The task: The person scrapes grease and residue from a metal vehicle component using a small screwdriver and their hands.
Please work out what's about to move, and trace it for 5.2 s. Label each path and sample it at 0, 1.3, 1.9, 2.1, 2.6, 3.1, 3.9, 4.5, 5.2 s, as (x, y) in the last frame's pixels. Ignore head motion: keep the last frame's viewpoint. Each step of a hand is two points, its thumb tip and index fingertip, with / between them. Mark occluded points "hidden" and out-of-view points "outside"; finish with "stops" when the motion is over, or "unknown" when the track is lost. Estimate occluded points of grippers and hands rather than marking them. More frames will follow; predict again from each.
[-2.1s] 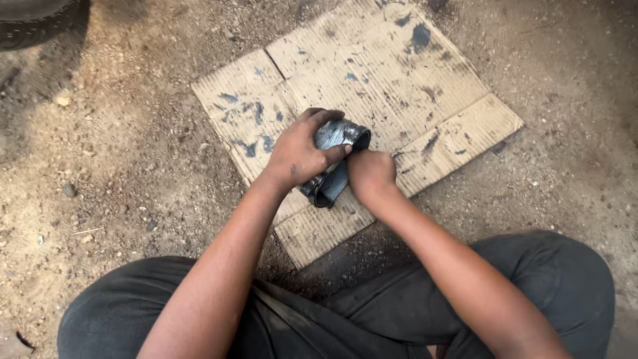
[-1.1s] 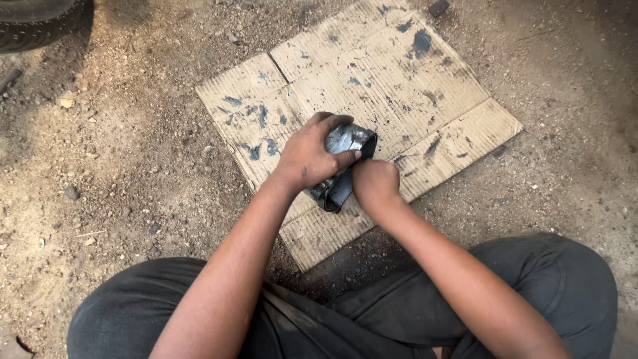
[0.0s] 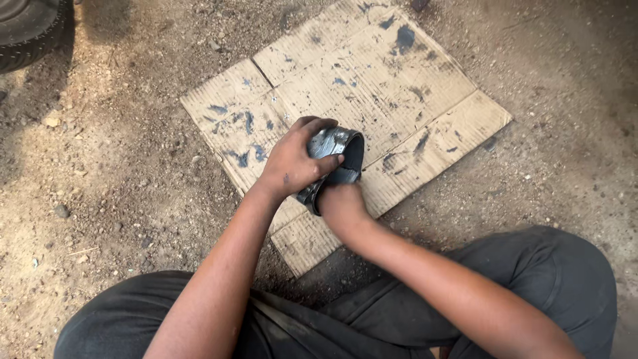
grey metal engine cover: (333, 165) (324, 173) (337, 136) (341, 137) (328, 153) (325, 153) (320, 157) (313, 151) (326, 153)
flat metal scraper blade: hidden (396, 159) (398, 133) (403, 120) (418, 113) (401, 127) (392, 194) (394, 211) (369, 185)
left hand: (338, 163)/(332, 123) (317, 162)/(299, 100) (320, 153)/(285, 60) (314, 165)/(301, 72) (309, 167)/(282, 114) (309, 174)/(266, 122) (300, 173)/(266, 133) (300, 165)/(270, 155) (330, 161)/(287, 126)
right hand: (332, 202)/(335, 206) (407, 166)/(411, 167) (398, 125)/(388, 130) (404, 112)/(394, 116) (418, 105)/(403, 121) (403, 124)/(389, 136) (403, 210)/(394, 179) (406, 223)/(398, 204) (384, 189)/(385, 186)

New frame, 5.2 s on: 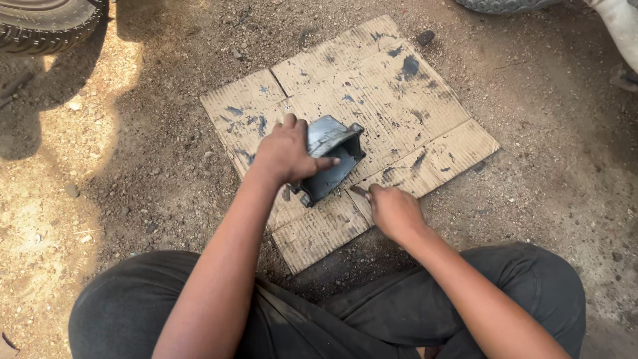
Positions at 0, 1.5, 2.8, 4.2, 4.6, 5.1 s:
grey metal engine cover: (330, 158) (329, 159) (333, 155) (329, 156) (316, 150) (295, 138)
flat metal scraper blade: (363, 192) hidden hidden (372, 169) (422, 184) (395, 187)
left hand: (333, 164)/(298, 131) (338, 166)/(307, 135) (340, 163)/(309, 122) (327, 153)/(304, 114) (313, 142)/(280, 121) (294, 131)/(261, 114)
right hand: (377, 198)/(377, 195) (365, 183)/(367, 187) (347, 203)/(351, 203) (375, 175)/(376, 187) (419, 178)/(416, 193) (394, 197)/(401, 190)

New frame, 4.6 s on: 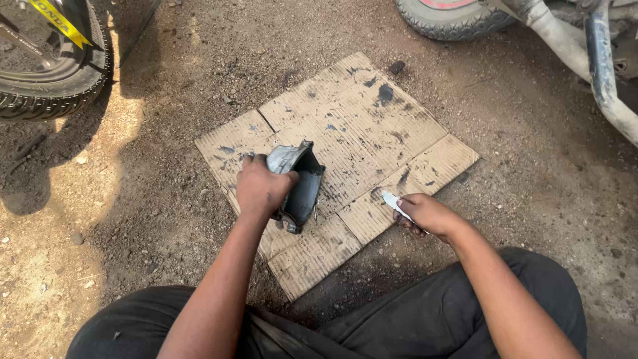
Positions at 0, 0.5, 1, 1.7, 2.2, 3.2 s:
grey metal engine cover: (297, 183) (278, 174) (277, 177) (311, 186) (315, 190) (324, 197)
flat metal scraper blade: (398, 206) (376, 211) (374, 220) (374, 220) (360, 223) (346, 211)
small green-handled screwdriver: hidden (295, 205) (294, 212) (388, 182) (377, 204) (377, 204)
left hand: (293, 176)/(263, 161) (276, 168)/(246, 157) (275, 165)/(246, 159) (312, 183)/(291, 163) (319, 192)/(295, 167) (331, 194)/(305, 176)
right hand: (394, 201)/(394, 215) (376, 221)/(382, 214) (300, 225)/(310, 212) (399, 186)/(403, 178) (375, 230)/(375, 219) (361, 215)/(359, 213)

